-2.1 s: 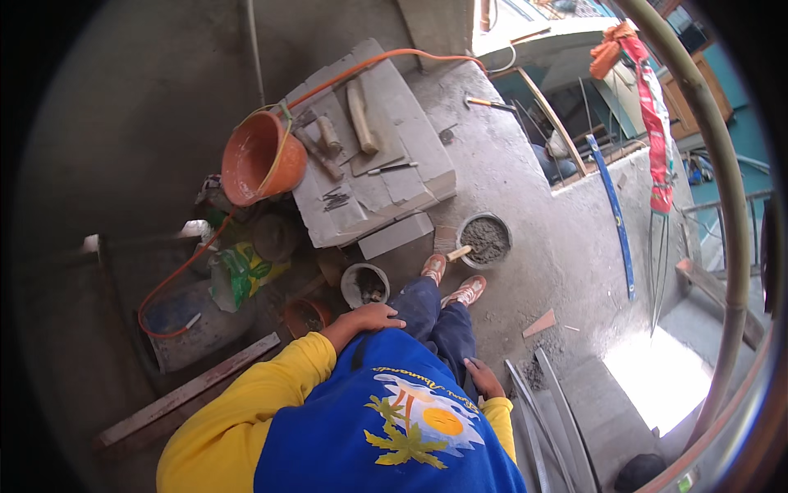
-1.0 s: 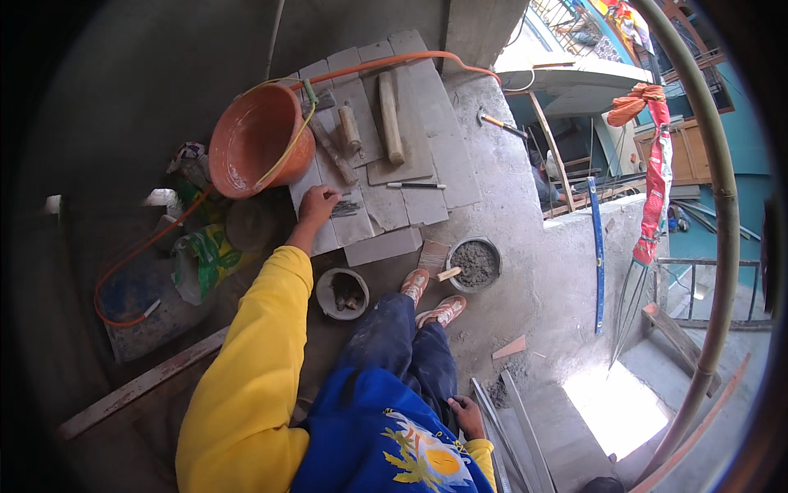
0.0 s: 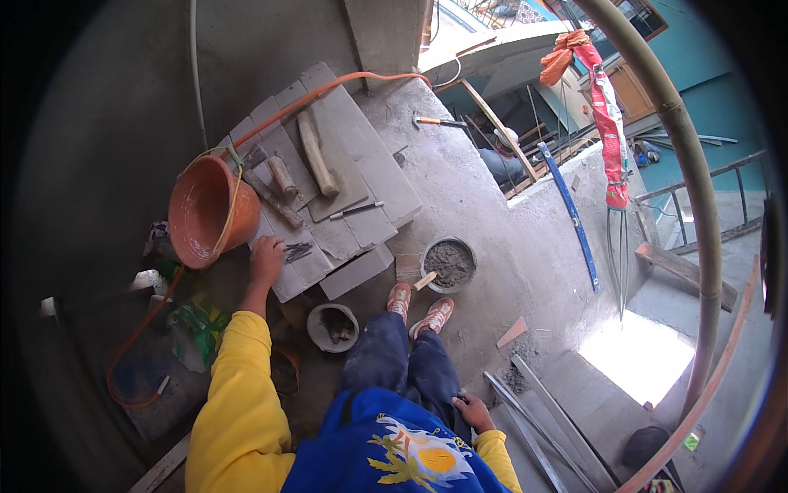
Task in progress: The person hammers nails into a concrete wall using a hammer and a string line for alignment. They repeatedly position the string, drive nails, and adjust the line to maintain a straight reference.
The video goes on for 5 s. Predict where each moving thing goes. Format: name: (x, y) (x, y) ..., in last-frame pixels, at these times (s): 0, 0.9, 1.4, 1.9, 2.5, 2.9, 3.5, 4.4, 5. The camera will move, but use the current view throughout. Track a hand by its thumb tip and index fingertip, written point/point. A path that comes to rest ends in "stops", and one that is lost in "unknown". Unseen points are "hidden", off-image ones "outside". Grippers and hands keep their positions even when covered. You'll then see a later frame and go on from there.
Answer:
steel nail: hidden (337, 311) (335, 323) (338, 326) (337, 314) (330, 337) (334, 326) (327, 325) (328, 315)
left hand: (280, 245)/(277, 239) (339, 318)/(339, 315) (333, 328)/(336, 327) (341, 332)/(338, 334) (339, 319)/(341, 312) (329, 337)/(331, 324) (334, 329)/(337, 319) (327, 329)/(332, 318) (326, 321)/(331, 309)
right hand: (453, 401)/(458, 395) (440, 395)/(443, 392) (445, 396)/(449, 392) (453, 395)/(461, 400) (449, 394)/(453, 388) (446, 396)/(448, 396) (445, 392)/(450, 394) (443, 389)/(445, 386) (439, 386)/(444, 391)

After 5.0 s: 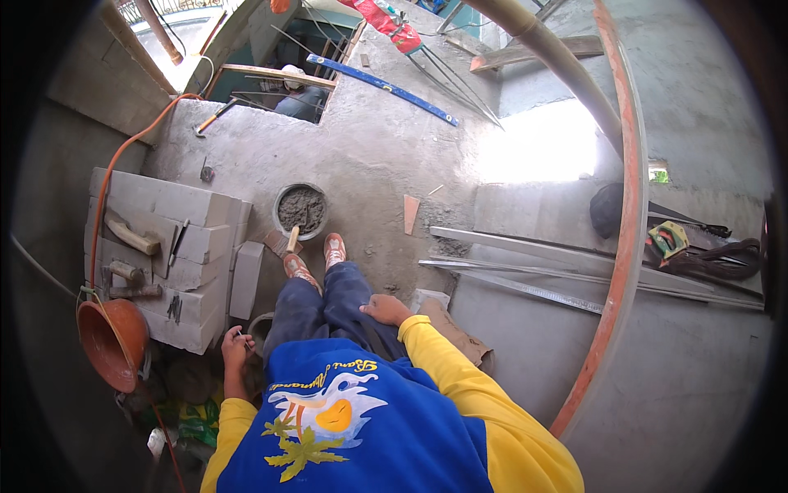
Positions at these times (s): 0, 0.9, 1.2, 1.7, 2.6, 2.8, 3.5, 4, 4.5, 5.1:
left hand: (243, 338)/(239, 326) (246, 338)/(245, 328) (246, 342)/(246, 332) (245, 339)/(245, 331) (240, 338)/(237, 329) (238, 336)/(236, 325) (242, 339)/(239, 328) (238, 340)/(236, 330) (240, 334)/(243, 336) (251, 338)/(254, 341)
right hand: (360, 309)/(372, 308) (363, 298)/(368, 292) (361, 298)/(367, 292) (361, 299)/(367, 292) (355, 303)/(361, 298) (354, 302)/(361, 298) (355, 302)/(361, 297) (353, 304)/(360, 299) (357, 302)/(363, 297) (365, 298)/(370, 293)

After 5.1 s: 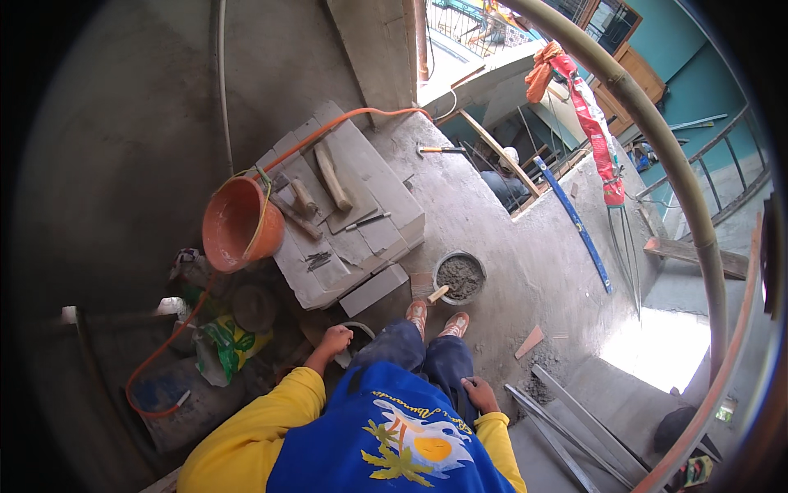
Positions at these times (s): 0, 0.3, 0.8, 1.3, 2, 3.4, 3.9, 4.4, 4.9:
left hand: (351, 334)/(351, 337) (351, 334)/(351, 338) (354, 326)/(353, 331) (356, 327)/(355, 332) (353, 324)/(353, 329) (362, 322)/(362, 327) (386, 328)/(388, 334) (496, 257)/(485, 275) (479, 174)/(473, 187)
right hand: (463, 381)/(467, 380) (464, 379)/(467, 379) (468, 379)/(470, 379) (469, 379)/(470, 379) (469, 377)/(471, 378) (491, 349)/(497, 344) (529, 304)/(534, 305) (581, 283)/(589, 291) (574, 220)/(582, 227)

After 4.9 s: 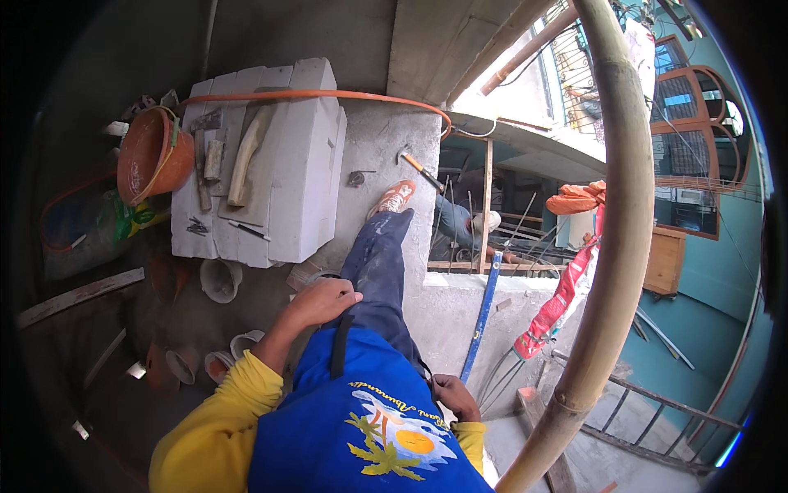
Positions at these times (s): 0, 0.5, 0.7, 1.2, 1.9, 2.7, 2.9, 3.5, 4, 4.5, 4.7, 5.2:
left hand: (361, 295)/(349, 297) (390, 162)/(387, 168) (397, 151)/(394, 154) (415, 143)/(419, 144) (412, 143)/(411, 141) (418, 151)/(417, 150) (418, 151)/(417, 150) (421, 153)/(421, 151) (422, 153)/(423, 153) (421, 151)/(423, 151) (423, 153)/(425, 153) (424, 159)/(426, 156)
right hand: (427, 383)/(428, 393) (437, 250)/(436, 257) (425, 236)/(423, 241) (414, 235)/(415, 242) (427, 166)/(427, 166) (427, 166)/(428, 164) (427, 166)/(429, 164) (427, 165)/(427, 162) (425, 164)/(427, 161) (426, 165)/(425, 163) (424, 166)/(424, 165) (424, 168)/(424, 170)

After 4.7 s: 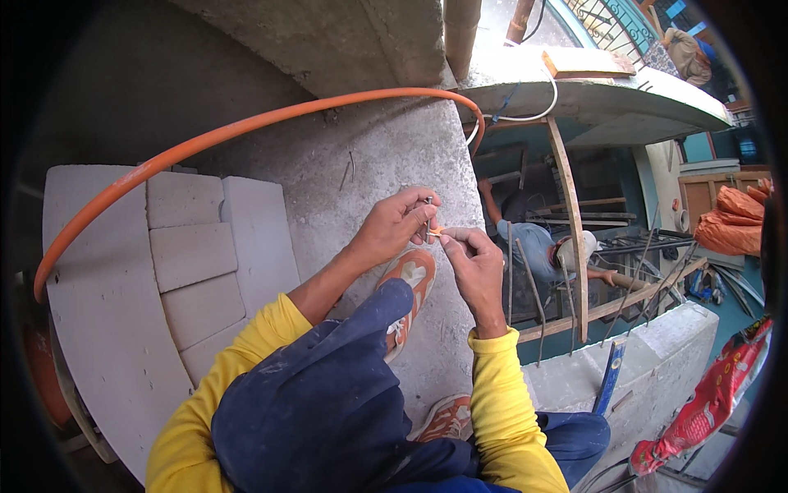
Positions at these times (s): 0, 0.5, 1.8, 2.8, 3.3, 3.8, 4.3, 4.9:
orange and black claw hammer: (440, 232) (440, 232) (440, 232) (440, 232) (436, 248) (437, 247) (495, 217) (516, 89)
steel nail: (427, 216) (434, 209) (502, 115) (476, 2) (463, 3) stops
thin white string line: (435, 233) (437, 234) (512, 261) (448, 132) (424, 136) (421, 133) (426, 142) (435, 141)
left hand: (432, 210)/(439, 204) (440, 226)/(444, 210) (492, 135)/(491, 130) (467, 2)/outside (452, 5)/(449, 4) (448, 5)/(444, 3) stops
right hand: (447, 240)/(448, 235) (447, 245)/(450, 247) (514, 366)/(512, 380) (460, 256)/(467, 239) (440, 251)/(451, 246) (442, 257)/(447, 255) (485, 230)/(486, 224) (519, 94)/(503, 87)

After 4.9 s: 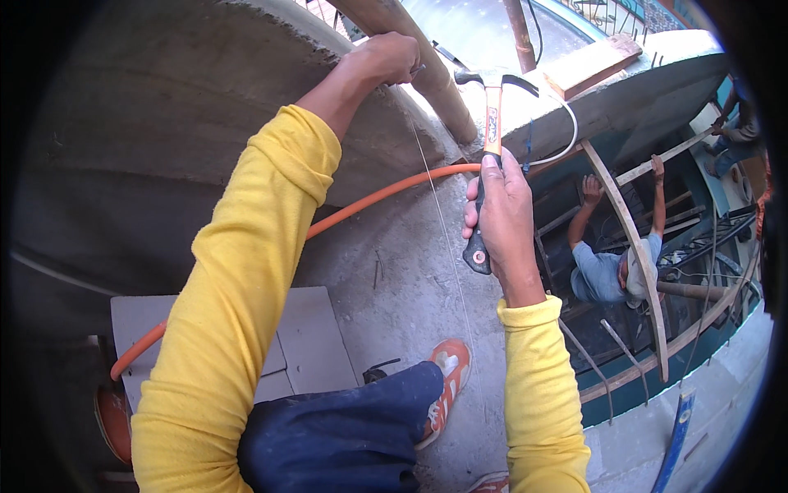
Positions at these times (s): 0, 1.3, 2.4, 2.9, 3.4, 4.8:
orange and black claw hammer: (491, 154) (475, 125) (562, 102) (498, 136) (459, 293) (455, 296)
thin white string line: (443, 228) (443, 221) (448, 218) (445, 218) (437, 217) (434, 195)
left hand: (403, 76)/(402, 77) (405, 77)/(408, 73) (406, 71)/(407, 69) (405, 71)/(409, 70) (383, 75)/(395, 72) (386, 72)/(386, 75)
right hand: (493, 161)/(480, 156) (491, 119)/(482, 119) (535, 109)/(524, 109) (497, 150)/(497, 145) (476, 325)/(474, 297) (477, 304)/(469, 302)

